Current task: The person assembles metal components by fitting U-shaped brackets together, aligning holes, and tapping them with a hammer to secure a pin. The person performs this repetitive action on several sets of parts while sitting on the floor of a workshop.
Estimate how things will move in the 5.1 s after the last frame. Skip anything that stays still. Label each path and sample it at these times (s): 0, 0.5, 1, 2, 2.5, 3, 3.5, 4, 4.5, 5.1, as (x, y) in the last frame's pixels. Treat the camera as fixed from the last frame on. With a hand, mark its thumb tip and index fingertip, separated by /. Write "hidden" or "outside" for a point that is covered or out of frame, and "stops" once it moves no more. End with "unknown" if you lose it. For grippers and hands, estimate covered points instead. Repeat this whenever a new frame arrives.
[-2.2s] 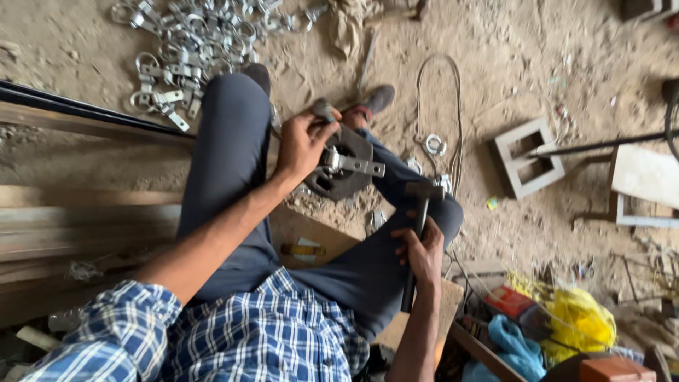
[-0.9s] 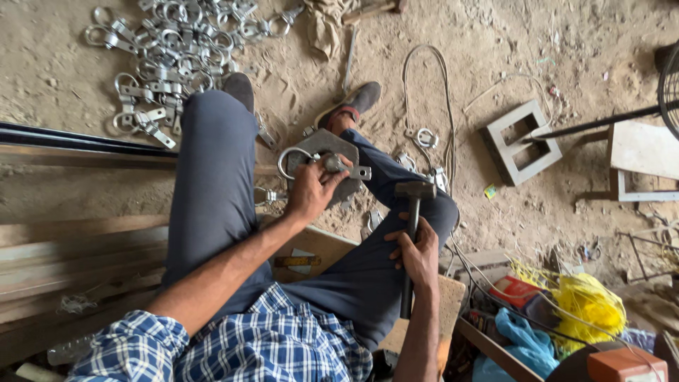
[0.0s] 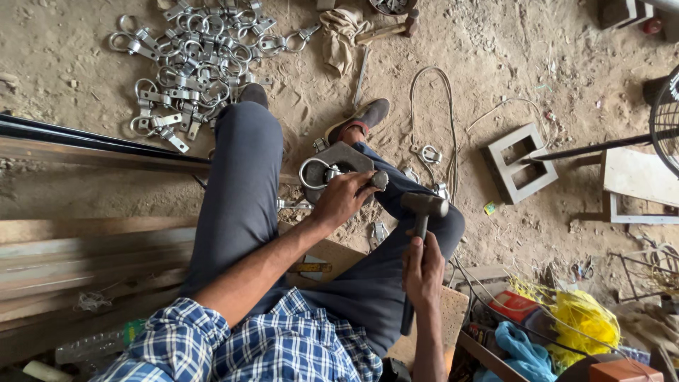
black-handled hammer: (419, 236) (399, 225) (482, 224) (426, 280) (424, 282) (450, 240) (396, 251) (408, 284) (397, 272) (400, 227)
steel punch: (375, 181) (378, 183) (377, 183) (349, 176) (352, 179) (368, 181) (371, 178) (350, 174) (366, 178) (372, 176)
left hand: (376, 190)/(375, 175) (379, 191)/(379, 174) (379, 188)/(380, 173) (363, 184)/(364, 175) (369, 184)/(368, 176) (369, 184)/(370, 173) (373, 187)/(373, 173) (365, 180)/(366, 171) (370, 186)/(371, 175) (374, 191)/(374, 172)
right hand: (418, 237)/(409, 234) (395, 231)/(390, 224) (472, 237)/(460, 222) (434, 280)/(415, 269) (436, 280)/(416, 268) (453, 252)/(435, 235) (389, 262)/(385, 267) (419, 280)/(397, 278) (397, 270)/(385, 272) (392, 245)/(407, 235)

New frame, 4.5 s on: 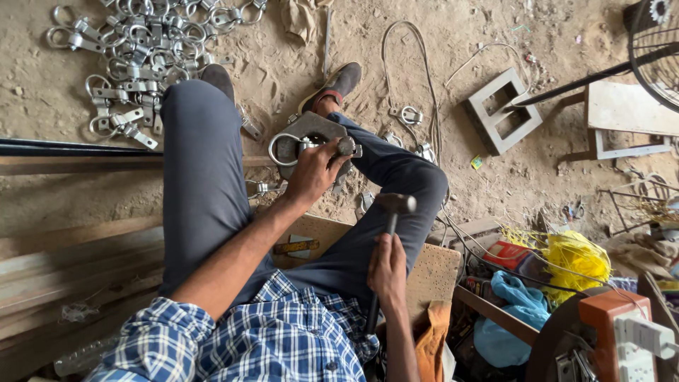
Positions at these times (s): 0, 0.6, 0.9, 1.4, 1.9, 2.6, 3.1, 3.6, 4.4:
black-handled hammer: (387, 239) (384, 193) (391, 254) (394, 250) (390, 248) (373, 183) (396, 247) (388, 240) (365, 155)
steel punch: (343, 147) (348, 145) (340, 155) (322, 142) (336, 142) (341, 144) (315, 138) (333, 137) (338, 128)
left hand: (348, 155)/(347, 144) (353, 160)/(350, 141) (345, 157)/(347, 143) (336, 145)/(338, 140) (344, 148)/(342, 140) (345, 155)/(343, 142) (327, 137)/(329, 130) (343, 140)/(342, 131) (347, 142)/(343, 130)
right hand: (387, 236)/(375, 241) (377, 212)/(391, 201) (389, 247)/(378, 259) (398, 245)/(382, 252) (393, 244)/(380, 253) (365, 202)/(366, 210) (404, 242)/(383, 248) (398, 240)/(380, 245) (364, 184)/(367, 188)

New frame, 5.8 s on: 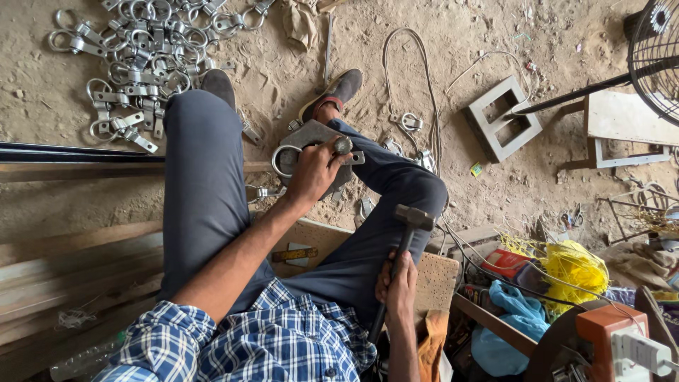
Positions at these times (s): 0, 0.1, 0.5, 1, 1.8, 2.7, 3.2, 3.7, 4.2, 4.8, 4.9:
steel punch: (341, 146) (340, 145) (355, 155) stops

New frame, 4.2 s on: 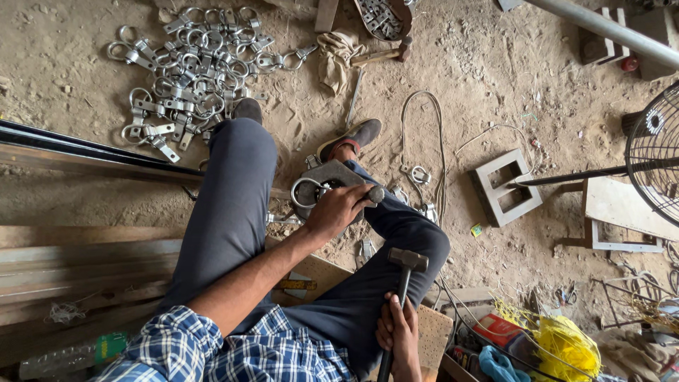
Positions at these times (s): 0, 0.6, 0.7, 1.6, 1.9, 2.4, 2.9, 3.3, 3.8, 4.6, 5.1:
steel punch: (372, 195) (370, 192) (370, 191) (371, 193) (371, 190) (370, 191) (370, 187) (358, 177) (332, 168) (341, 180) (355, 188)
left hand: (371, 204)/(373, 187) (369, 198)/(370, 184) (368, 198)/(369, 187) (368, 199)/(372, 184) (369, 197)/(369, 186) (369, 198)/(370, 186) (371, 194)/(370, 184) (364, 185)/(365, 181) (349, 177)/(347, 173) (358, 189)/(359, 183) (367, 196)/(367, 187)

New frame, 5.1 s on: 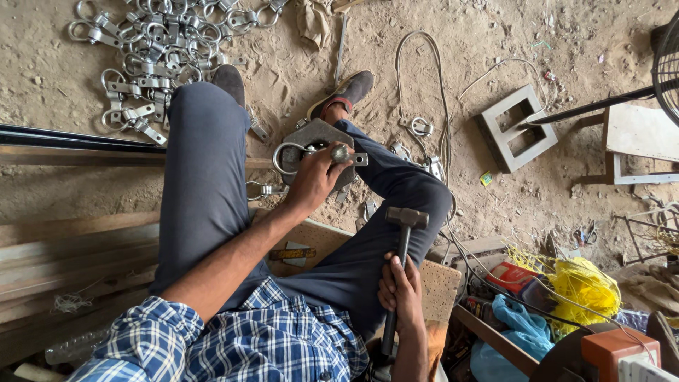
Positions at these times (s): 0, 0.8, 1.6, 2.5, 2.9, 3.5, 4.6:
black-handled hammer: (400, 262) (380, 199) (394, 258) (399, 258) stops
steel punch: (338, 155) (354, 165) (354, 169) (359, 167) stops
right hand: (396, 257)/(385, 257) (374, 218)/(381, 218) (394, 266)/(410, 243) (400, 263)/(414, 242) stops

